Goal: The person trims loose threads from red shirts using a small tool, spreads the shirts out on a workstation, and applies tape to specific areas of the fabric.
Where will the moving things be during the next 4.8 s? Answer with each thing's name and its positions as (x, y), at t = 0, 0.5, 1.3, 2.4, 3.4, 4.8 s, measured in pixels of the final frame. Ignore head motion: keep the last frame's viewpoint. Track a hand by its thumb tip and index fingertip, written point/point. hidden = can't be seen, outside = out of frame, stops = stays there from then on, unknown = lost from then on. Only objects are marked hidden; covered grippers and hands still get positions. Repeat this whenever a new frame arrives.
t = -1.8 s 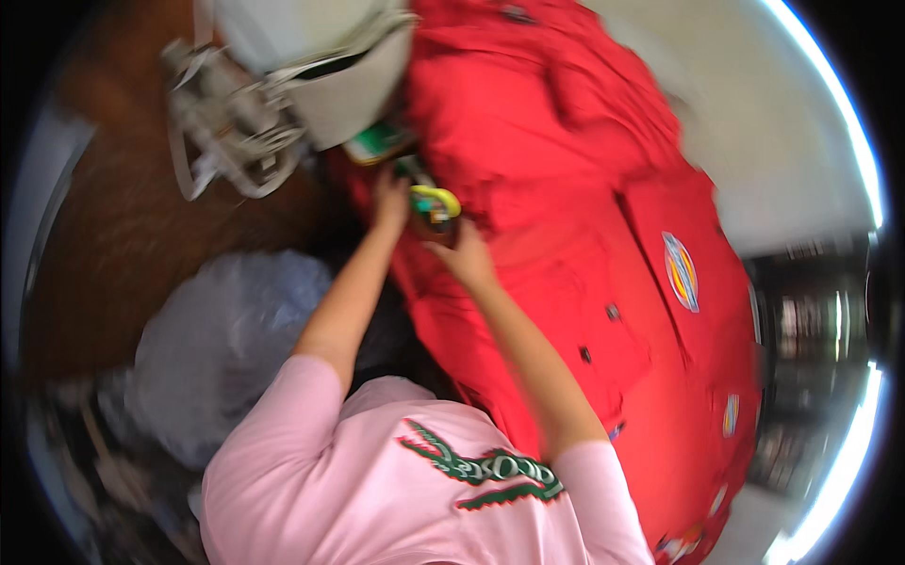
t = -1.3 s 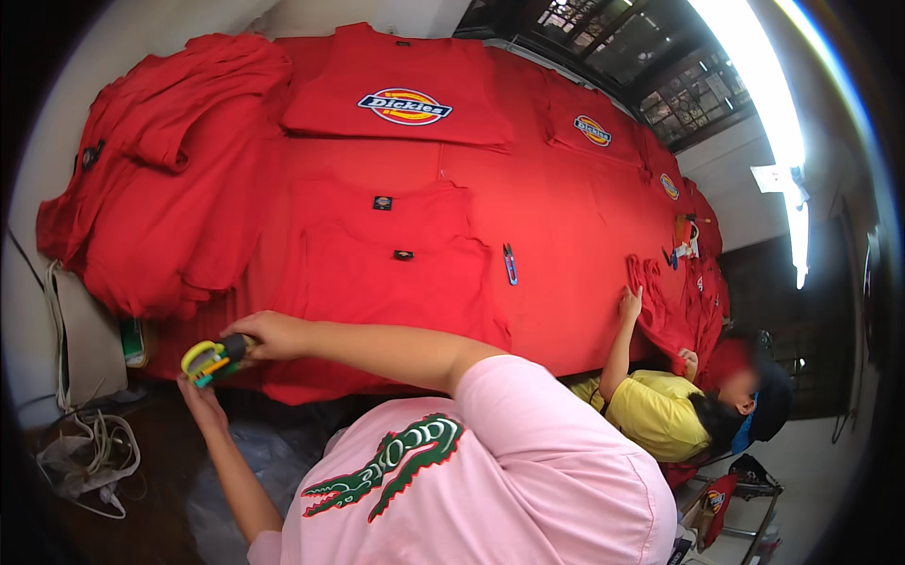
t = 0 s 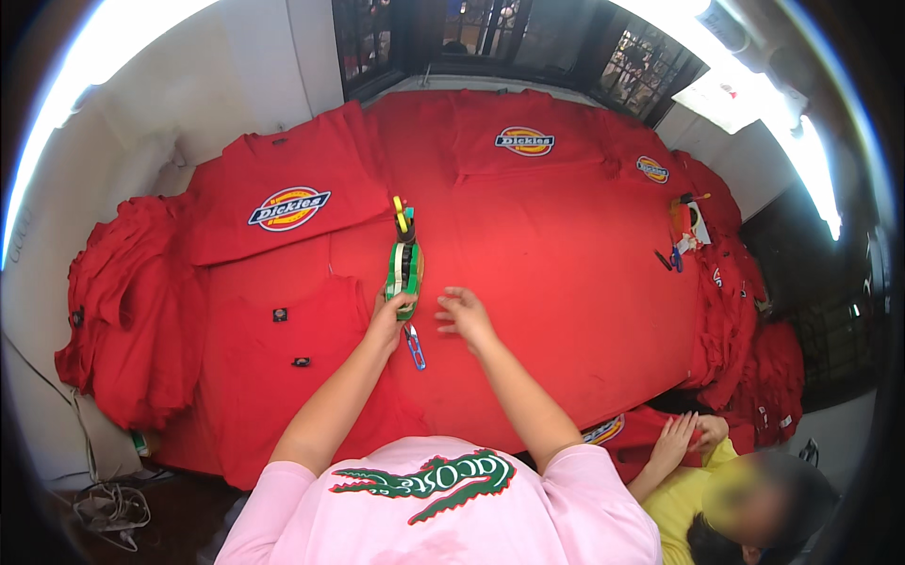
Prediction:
small piece of white tape: hidden hidden hidden (467, 301) (322, 345) (326, 353)
left hand: (411, 297)/(403, 284) (436, 304)/(428, 295) (267, 404)/(253, 394) (265, 418)/(248, 409) (273, 422)/(259, 410) (318, 391)/(315, 369)
right hand: (442, 296)/(446, 288) (438, 308)/(433, 293) (440, 291)/(445, 290) (464, 299)/(478, 294) (330, 345)/(333, 338) (334, 349)/(343, 343)

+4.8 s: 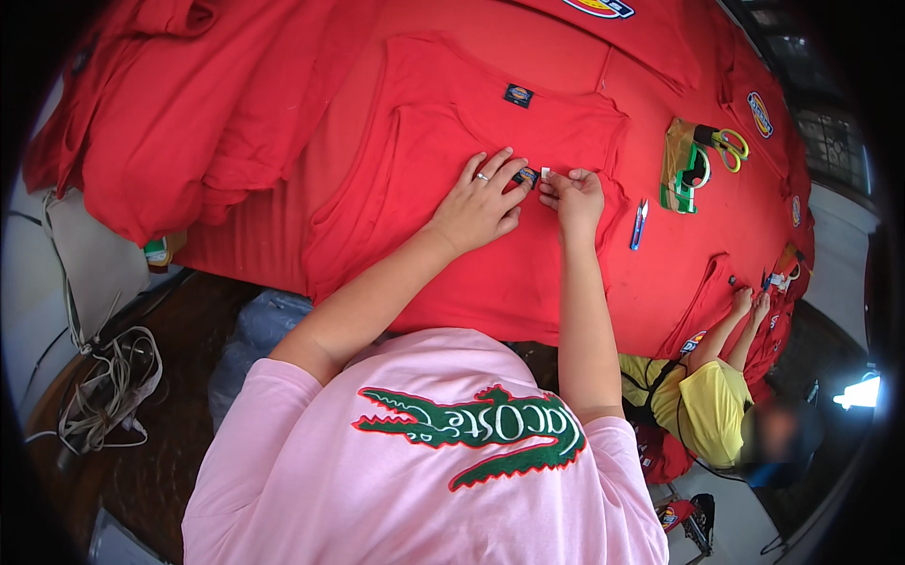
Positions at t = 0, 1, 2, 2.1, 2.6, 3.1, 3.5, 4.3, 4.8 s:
small piece of white tape: (546, 172) (545, 174) (533, 174) (533, 174) (533, 174) (528, 168) (537, 170) hidden hidden
left hand: (514, 213)/(525, 185) (515, 212)/(524, 188) (510, 203)/(518, 181) (486, 196)/(492, 174) (351, 249)/(353, 234) (498, 198)/(521, 160) (498, 201)/(517, 159) (498, 202)/(518, 155) (504, 192)/(527, 154)
right hand: (553, 171)/(567, 172) (555, 171)/(564, 165) (583, 211)/(600, 206) (598, 249)/(613, 248) (573, 247)/(582, 243) (535, 172)/(541, 167) (539, 173)/(544, 171) (531, 153)/(535, 153) (596, 242)/(599, 238)

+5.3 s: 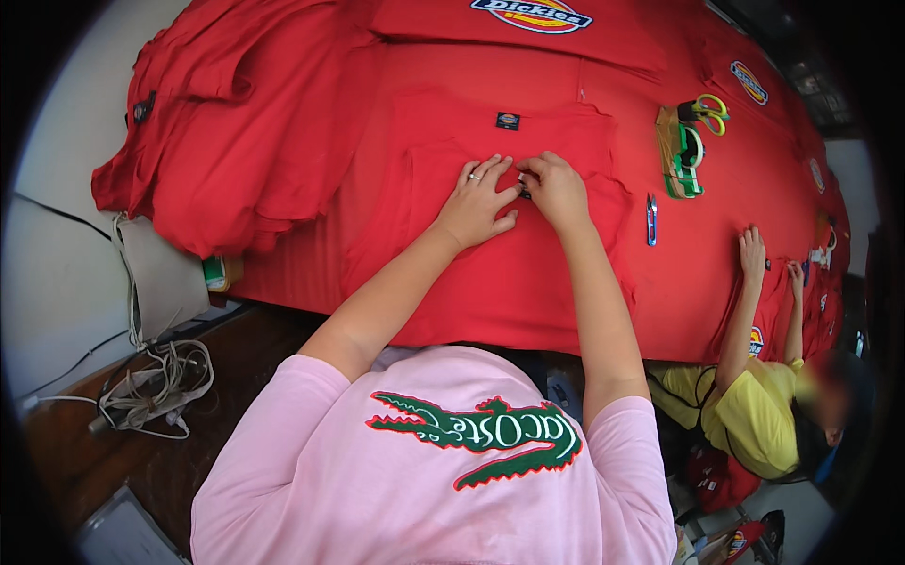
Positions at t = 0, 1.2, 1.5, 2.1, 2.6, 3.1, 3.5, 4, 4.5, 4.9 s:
left hand: (514, 215)/(517, 189) (514, 213)/(516, 193) (513, 211)/(515, 192) (514, 178)/(512, 170) (511, 174)/(507, 168) (405, 177)/(401, 168) (367, 312)/(354, 310) (367, 304)/(366, 289) (352, 313)/(346, 305) (480, 199)/(483, 190)
right hand: (528, 177)/(527, 168) (530, 180)/(530, 172) (527, 177)/(531, 172) (537, 182)/(540, 176) (528, 183)/(527, 173) (635, 255)/(638, 253) (612, 353)/(623, 352) (625, 344)/(639, 328) (623, 336)/(633, 325) (549, 207)/(545, 193)

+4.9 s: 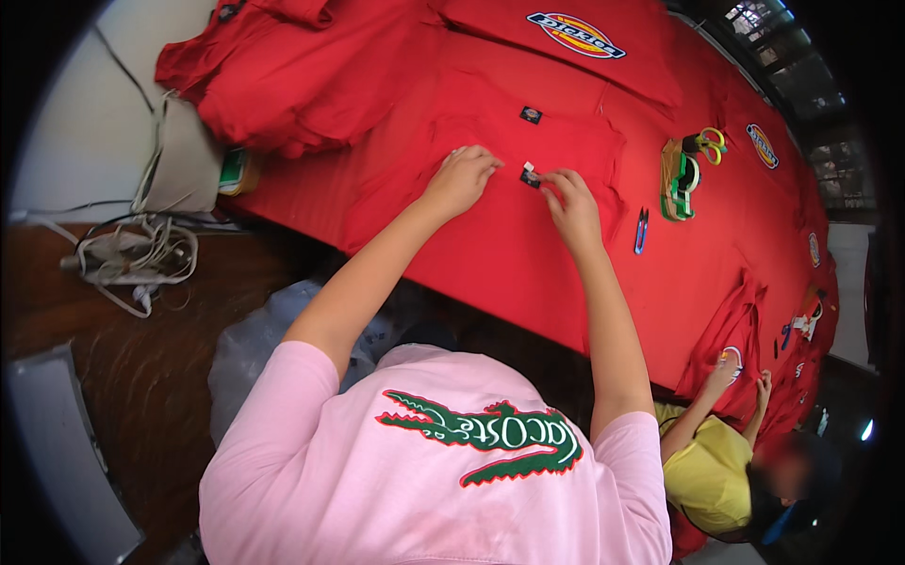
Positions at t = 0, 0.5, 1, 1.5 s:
left hand: (491, 171)/(495, 165) (519, 175)/(520, 164) (519, 171)/(521, 161) (514, 167)/(520, 161)
right hand: (549, 192)/(549, 179) (536, 176)/(531, 165) (534, 174)/(529, 164) (540, 179)/(527, 170)

